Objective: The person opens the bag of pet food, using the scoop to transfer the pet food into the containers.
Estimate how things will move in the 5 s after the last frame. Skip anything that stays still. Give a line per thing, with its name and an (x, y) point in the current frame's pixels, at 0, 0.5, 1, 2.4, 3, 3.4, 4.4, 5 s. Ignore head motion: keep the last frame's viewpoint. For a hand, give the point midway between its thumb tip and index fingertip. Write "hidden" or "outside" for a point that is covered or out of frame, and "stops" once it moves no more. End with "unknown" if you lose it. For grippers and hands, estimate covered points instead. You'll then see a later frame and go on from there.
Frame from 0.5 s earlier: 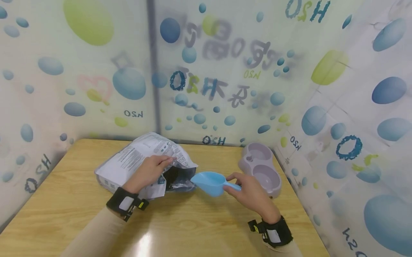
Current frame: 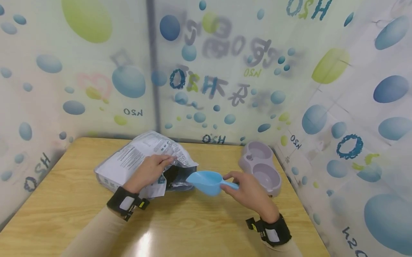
light blue plastic scoop: (208, 183) (198, 182) (197, 187) (182, 180) (181, 179) (182, 179) (183, 179) (187, 181)
right hand: (218, 184) (208, 184) (205, 187) (187, 181) (186, 184) (191, 189) (194, 189) (199, 191)

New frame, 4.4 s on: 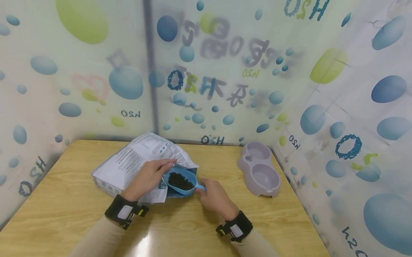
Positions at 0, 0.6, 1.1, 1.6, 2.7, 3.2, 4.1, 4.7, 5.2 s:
light blue plastic scoop: (182, 181) (186, 183) (192, 184) (202, 182) (246, 170) (266, 175) (272, 176) (274, 176) (274, 173)
right hand: (194, 190) (198, 193) (204, 193) (213, 192) (254, 181) (276, 183) (282, 183) stops

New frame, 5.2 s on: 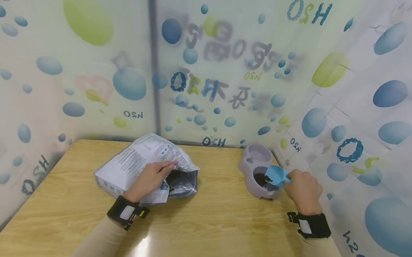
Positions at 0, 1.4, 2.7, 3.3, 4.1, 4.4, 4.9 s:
light blue plastic scoop: (276, 176) (251, 172) (199, 189) (193, 189) (180, 186) stops
right hand: (285, 185) (261, 180) (208, 192) (200, 188) (185, 188) stops

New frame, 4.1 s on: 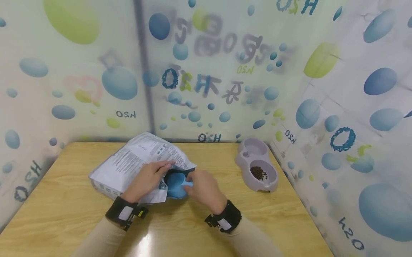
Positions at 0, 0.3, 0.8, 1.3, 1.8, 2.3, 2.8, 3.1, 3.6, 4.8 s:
light blue plastic scoop: (176, 184) (175, 183) (176, 184) (177, 185) (182, 182) (184, 182) (187, 184) (188, 183) (204, 179) (269, 171)
right hand: (182, 185) (179, 185) (181, 188) (185, 191) (193, 190) (197, 190) (201, 191) (202, 191) (216, 190) (278, 180)

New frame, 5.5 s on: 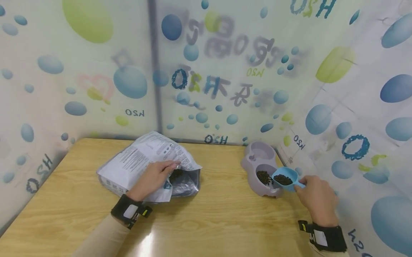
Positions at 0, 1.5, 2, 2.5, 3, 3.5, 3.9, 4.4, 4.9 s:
light blue plastic scoop: (286, 179) (270, 169) (249, 171) (224, 183) (208, 188) (198, 189) (196, 188) (192, 185) (187, 183)
right hand: (295, 187) (279, 179) (257, 181) (235, 190) (220, 192) (208, 192) (205, 190) (199, 186) (195, 182)

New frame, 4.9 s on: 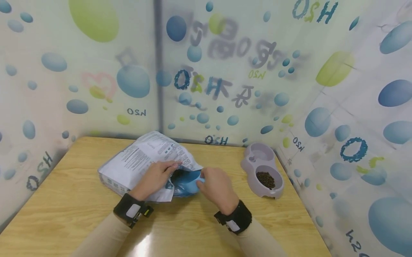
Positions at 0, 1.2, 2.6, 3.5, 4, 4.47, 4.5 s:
right hand: (196, 182) (191, 183) (195, 191) (198, 191) (200, 191) stops

